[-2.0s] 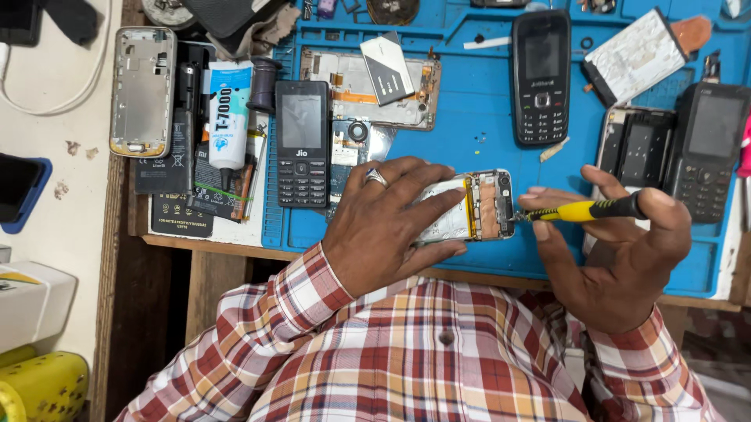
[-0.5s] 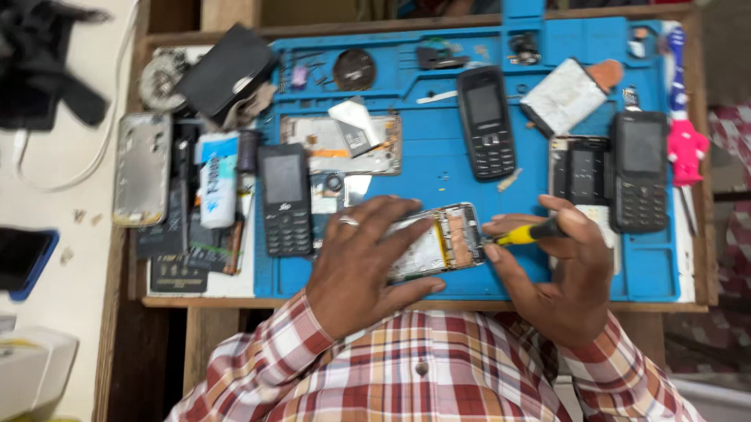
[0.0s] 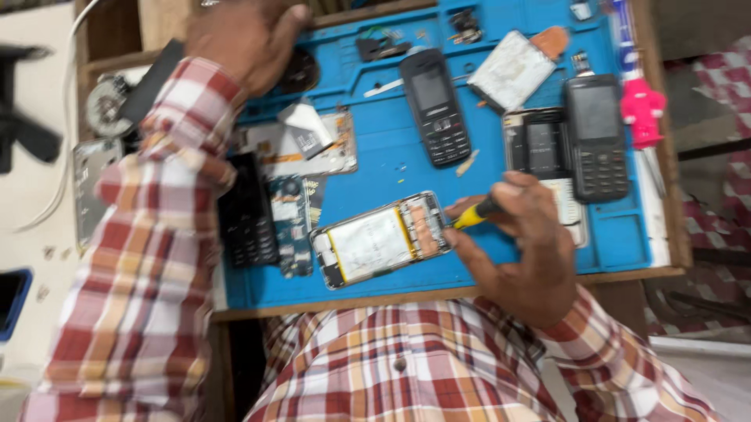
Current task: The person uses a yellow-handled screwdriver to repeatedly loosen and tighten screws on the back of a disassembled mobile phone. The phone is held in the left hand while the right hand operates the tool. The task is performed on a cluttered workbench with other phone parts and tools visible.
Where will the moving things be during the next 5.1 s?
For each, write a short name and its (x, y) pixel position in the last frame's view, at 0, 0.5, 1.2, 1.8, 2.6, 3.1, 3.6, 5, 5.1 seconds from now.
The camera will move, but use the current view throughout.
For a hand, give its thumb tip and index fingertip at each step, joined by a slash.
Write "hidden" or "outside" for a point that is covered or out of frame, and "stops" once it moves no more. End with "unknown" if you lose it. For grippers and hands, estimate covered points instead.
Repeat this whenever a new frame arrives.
right hand: (455, 230)/(497, 189) (452, 230)/(499, 174) (451, 236)/(485, 199) (446, 229)/(499, 187) (450, 237)/(490, 182) (454, 229)/(503, 176) (453, 227)/(510, 180) (465, 232)/(510, 181) (465, 233)/(490, 184)

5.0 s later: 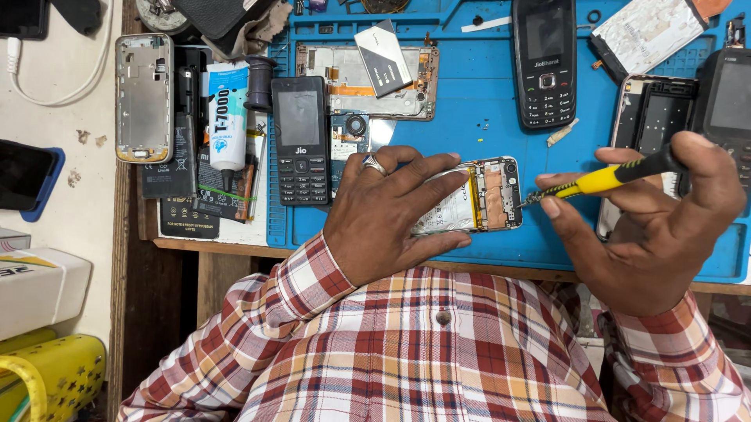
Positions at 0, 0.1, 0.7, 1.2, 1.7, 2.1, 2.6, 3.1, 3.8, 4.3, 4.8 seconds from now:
yellow and black screwdriver: (598, 181) (592, 182) (578, 196) (583, 186) (583, 186) (589, 181) (585, 190) (589, 183) (595, 181) (589, 183) (588, 186)
right hand: (557, 203)/(654, 146) (555, 204)/(618, 148) (543, 213)/(632, 162) (545, 202)/(650, 146) (546, 205)/(643, 147) (550, 203)/(622, 150) (542, 204)/(644, 152) (546, 203)/(656, 146) (561, 206)/(670, 146) (551, 202)/(659, 145) (559, 204)/(662, 152)

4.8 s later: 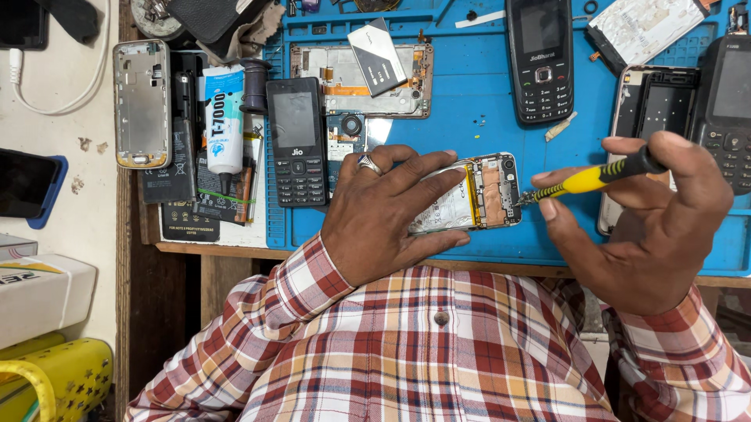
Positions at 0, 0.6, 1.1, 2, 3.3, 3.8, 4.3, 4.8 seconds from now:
yellow and black screwdriver: (584, 181) (632, 167) (663, 165) (660, 161) (567, 187) (558, 192) (521, 244) (532, 226)
opened smartphone with exposed silver battery: (452, 195) (461, 198) (462, 200) (455, 198) (454, 196) (453, 197) (447, 219) (445, 213)
left hand: (464, 245)/(456, 177) (483, 255)/(479, 199) (486, 189)/(474, 178) (463, 240)/(448, 174) (461, 246)/(451, 173) (457, 246)/(445, 175) (455, 268)/(444, 197) (454, 258)/(445, 188)
right hand: (556, 200)/(656, 144) (584, 202)/(723, 138) (592, 194)/(625, 172) (594, 185)/(608, 186) (539, 212)/(612, 144) (527, 213)/(588, 162) (505, 250)/(558, 228) (510, 239)/(577, 192)

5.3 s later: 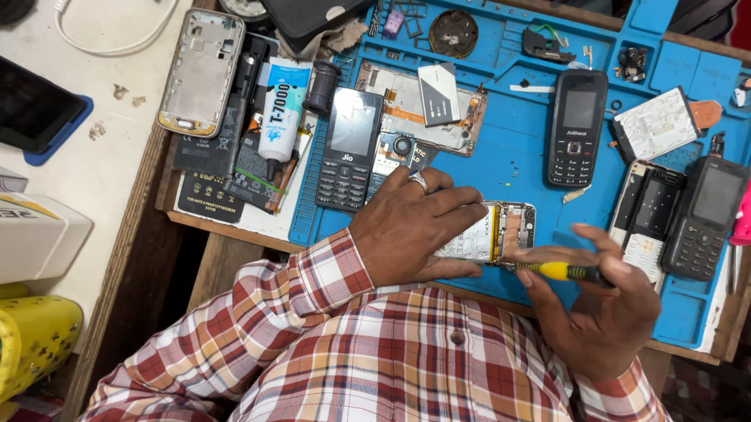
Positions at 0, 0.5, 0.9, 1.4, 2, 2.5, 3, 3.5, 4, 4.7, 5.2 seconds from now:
yellow and black screwdriver: (555, 271) (572, 248) (580, 245) (568, 257) (567, 260) (572, 255) (586, 245) (582, 245) (599, 241) (583, 244) (575, 256)
right hand: (527, 270)/(611, 248) (535, 257)/(628, 228) (539, 260)/(639, 225) (537, 262)/(625, 232) (529, 271)/(607, 239) (529, 272)/(606, 237) (539, 260)/(639, 220) (534, 260)/(635, 215) (554, 253)/(654, 221) (539, 255)/(623, 216) (529, 260)/(626, 241)

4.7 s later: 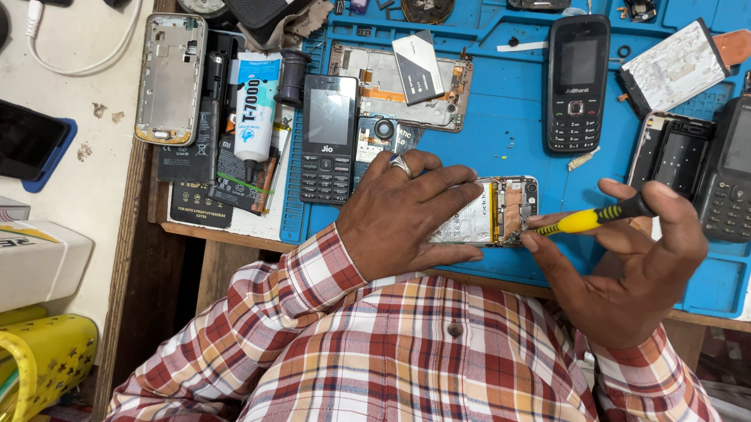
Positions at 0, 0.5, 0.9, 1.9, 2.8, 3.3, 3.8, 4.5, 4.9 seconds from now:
yellow and black screwdriver: (578, 222) (567, 236) (573, 232) (569, 230) (588, 211) (584, 213) (586, 239) (564, 261) (542, 276)
opened smartphone with exposed silver battery: (471, 211) (470, 211) (471, 211) (469, 212) (472, 211) (471, 212) (493, 211) (490, 225) (477, 244)
left hand: (476, 261)/(473, 187) (476, 260)/(473, 187) (477, 261)/(474, 188) (475, 261)/(472, 188) (478, 261)/(473, 188) (476, 262)/(472, 187) (489, 256)/(486, 188) (489, 268)/(487, 199) (477, 290)/(475, 216)
right hand: (535, 236)/(617, 189) (522, 243)/(616, 217) (528, 240)/(621, 207) (524, 242)/(624, 207) (547, 239)/(653, 179) (541, 235)/(646, 178) (530, 245)/(608, 224) (531, 270)/(611, 248) (516, 280)/(590, 267)

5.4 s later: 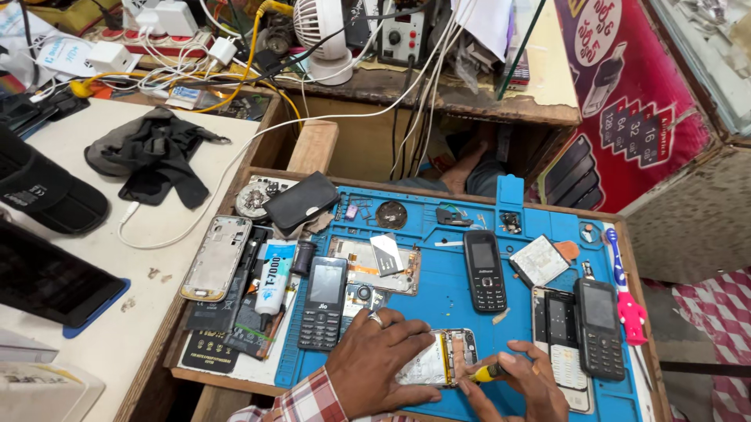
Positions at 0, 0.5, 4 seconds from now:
yellow and black screwdriver: (483, 374) (494, 353) (510, 352)
opened smartphone with exposed silver battery: (428, 359) (432, 348) (419, 271)
left hand: (437, 399)/(428, 339) (440, 388)/(432, 330) (359, 319)/(347, 245)
right hand: (469, 381)/(506, 349) (481, 371)/(525, 327) (493, 371)/(537, 323)

